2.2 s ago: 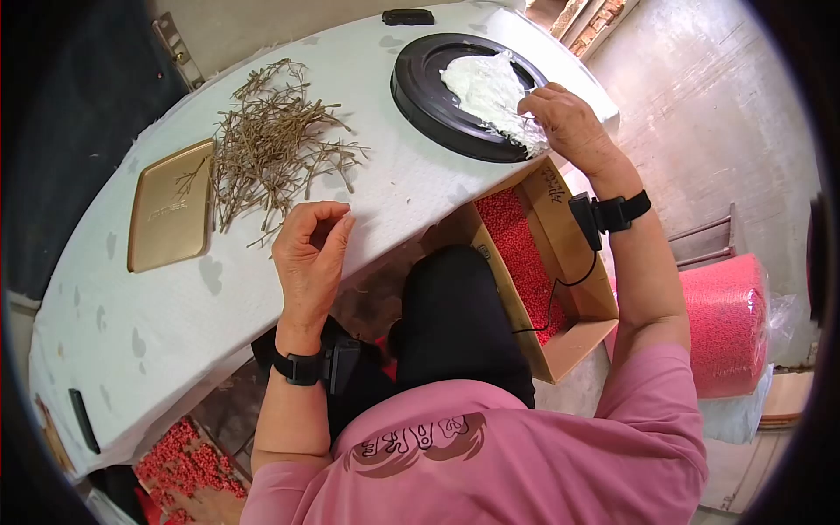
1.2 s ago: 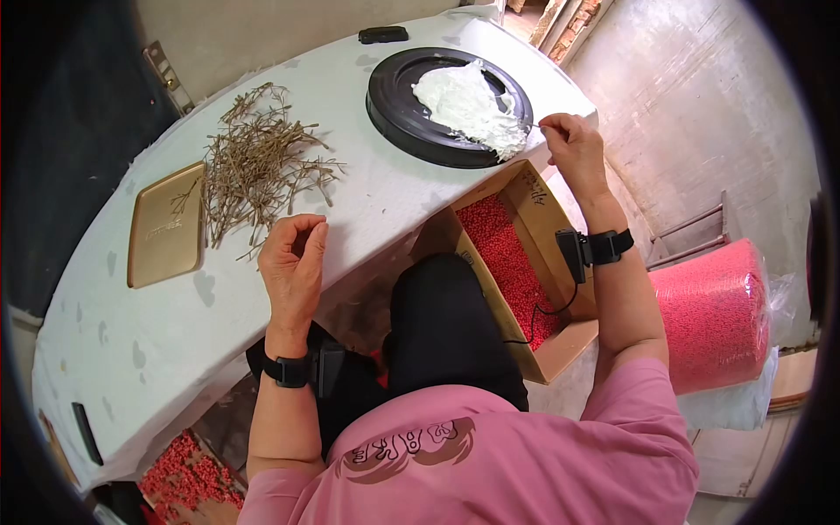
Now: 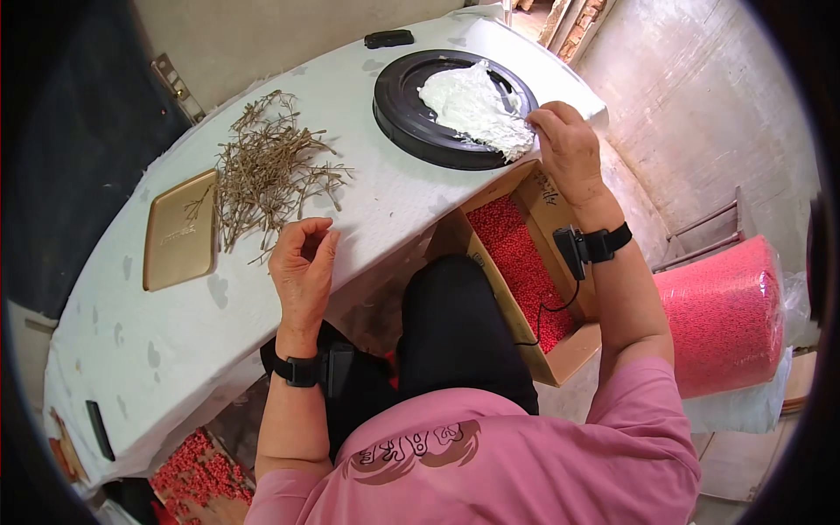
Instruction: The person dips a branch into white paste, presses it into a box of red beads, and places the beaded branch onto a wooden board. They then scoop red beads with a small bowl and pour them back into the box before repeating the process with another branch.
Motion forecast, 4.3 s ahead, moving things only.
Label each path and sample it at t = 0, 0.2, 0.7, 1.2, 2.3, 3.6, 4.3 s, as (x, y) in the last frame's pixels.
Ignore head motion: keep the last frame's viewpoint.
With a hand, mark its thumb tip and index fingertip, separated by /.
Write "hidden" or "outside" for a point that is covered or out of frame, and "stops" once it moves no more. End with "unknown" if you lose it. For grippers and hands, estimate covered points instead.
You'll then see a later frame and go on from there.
forked twig: (513, 125) (526, 126) (561, 173) (550, 213) (530, 118) (513, 141) (538, 219)
left hand: (332, 235)/(327, 225) (353, 230)/(350, 222) (561, 201)/(565, 203) (560, 228)/(560, 228) (490, 277)/(489, 262) (484, 275)/(489, 263) (543, 240)/(545, 235)
right hand: (541, 126)/(532, 120) (548, 126)/(545, 119) (574, 196)/(584, 194) (560, 238)/(569, 232) (568, 132)/(559, 119) (545, 155)/(530, 145) (553, 237)/(555, 231)

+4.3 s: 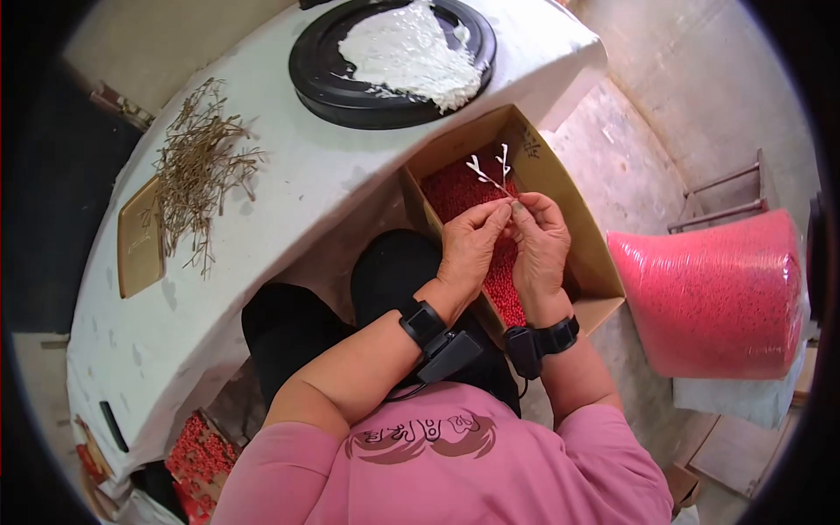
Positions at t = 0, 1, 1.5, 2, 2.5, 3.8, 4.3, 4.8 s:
forked twig: (497, 181) (486, 198) (492, 197) (478, 205) (477, 208) (477, 220) (476, 214) (483, 209)
small white bowl: hidden hidden hidden (500, 274) (527, 229) (523, 215) (509, 281) (530, 241)
left hand: (504, 209)/(510, 200) (477, 220)/(476, 216) (478, 216)/(478, 213) (466, 225)/(465, 222) (465, 228)/(462, 227) (454, 231)/(454, 233) (459, 229)/(458, 227) (460, 223)/(456, 222)
right hand: (519, 204)/(523, 195) (490, 244)/(487, 236) (509, 290)/(511, 291) (509, 268)/(501, 255) (541, 232)/(545, 199) (524, 218)/(543, 181) (500, 281)/(511, 273) (547, 248)/(542, 225)

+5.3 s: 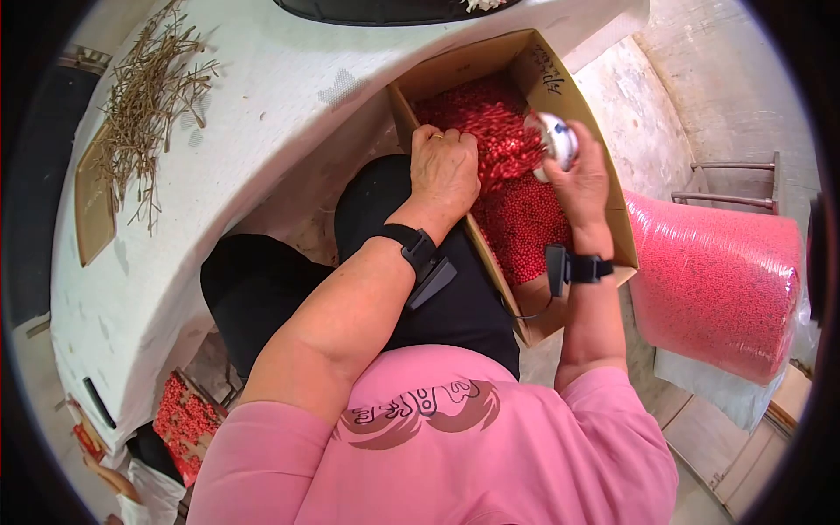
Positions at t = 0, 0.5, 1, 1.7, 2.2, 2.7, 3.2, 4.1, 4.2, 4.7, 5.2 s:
small white bowl: (553, 144) (507, 214) (559, 154) (504, 211) (564, 149) (507, 209) (552, 187) (527, 192) (518, 210) (548, 181) (525, 180)
right hand: (548, 159)/(569, 126) (510, 210)/(509, 199) (574, 169)/(584, 131) (514, 209)/(509, 196) (581, 165)/(592, 117) (506, 215)/(509, 196) (572, 191)/(566, 160) (533, 197)/(545, 171) (515, 215)/(524, 190) (570, 183)/(567, 147) (540, 181)/(549, 155)

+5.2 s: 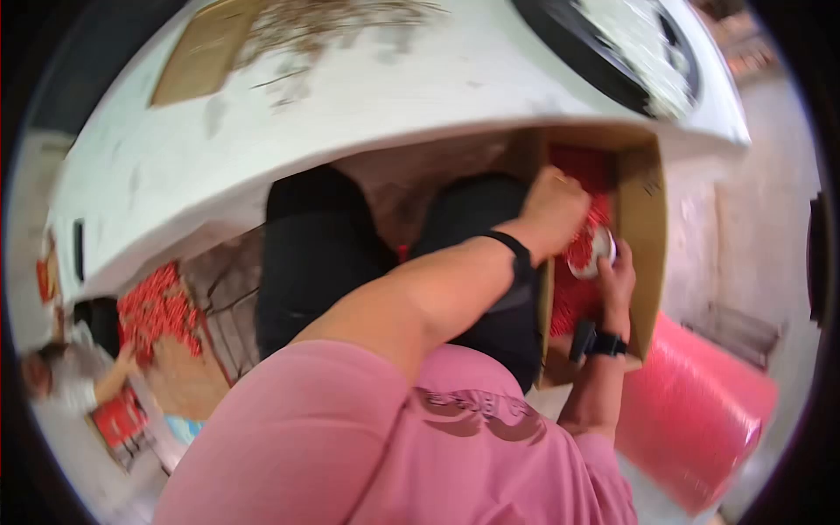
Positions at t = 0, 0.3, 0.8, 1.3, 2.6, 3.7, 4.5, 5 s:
forked twig: (597, 214) (591, 221) (619, 231) (556, 254) (164, 367) (180, 352) (176, 353) (165, 353)
left hand: (569, 215)/(568, 213) (579, 209)/(579, 207) (595, 218)/(595, 217) (530, 224)/(526, 213) (177, 376)/(178, 377) (186, 360)/(188, 363) (188, 350)/(191, 349) (169, 351)/(171, 348)
right hand: (602, 258)/(617, 240) (652, 263)/(652, 259) outside unknown

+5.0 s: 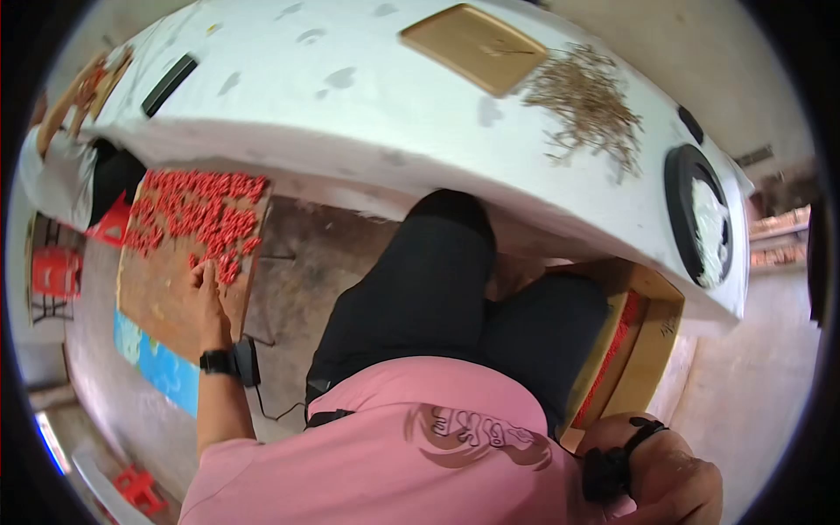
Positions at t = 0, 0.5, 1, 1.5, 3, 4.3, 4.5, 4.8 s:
forked twig: (202, 259) (218, 272) (218, 272) (218, 272) hidden hidden hidden hidden
forked twig: (568, 150) (568, 150) (579, 147) (618, 251) (717, 256) (718, 276) (733, 278) (723, 261)
left hand: (208, 259)/(210, 258) (571, 169)/(568, 152) (563, 156)/(560, 150) (607, 260)/(603, 255) (518, 248)/(516, 245) (513, 245)/(512, 242) stops

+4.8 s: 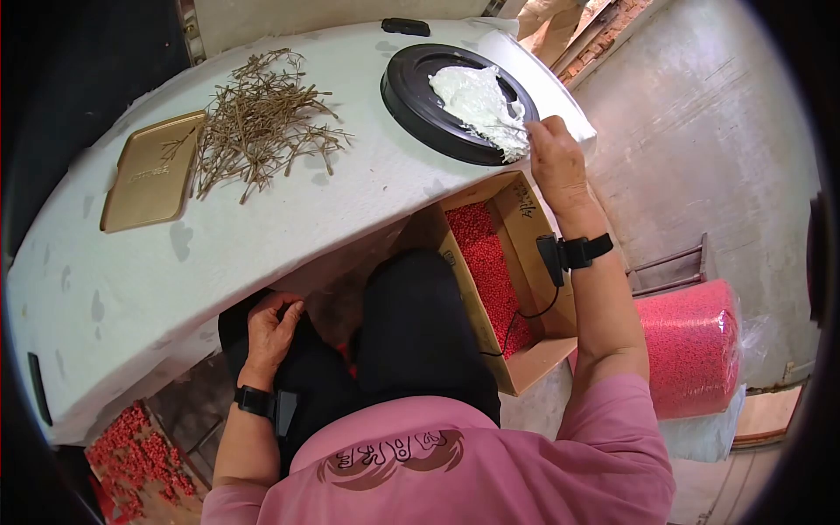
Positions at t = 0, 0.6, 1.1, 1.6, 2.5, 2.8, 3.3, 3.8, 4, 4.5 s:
forked twig: (513, 125) (515, 120) (529, 135) (519, 145) (511, 140) (529, 113) (512, 145) (512, 139) (530, 118) (514, 136)
right hand: (537, 137)/(530, 129) (534, 121)/(527, 120) (551, 136)/(549, 136) (541, 144)/(541, 146) (538, 144)/(533, 143) (552, 116)/(549, 108) (530, 144)/(532, 144) (529, 137)/(529, 139) (544, 119)/(543, 121) (532, 135)/(544, 140)

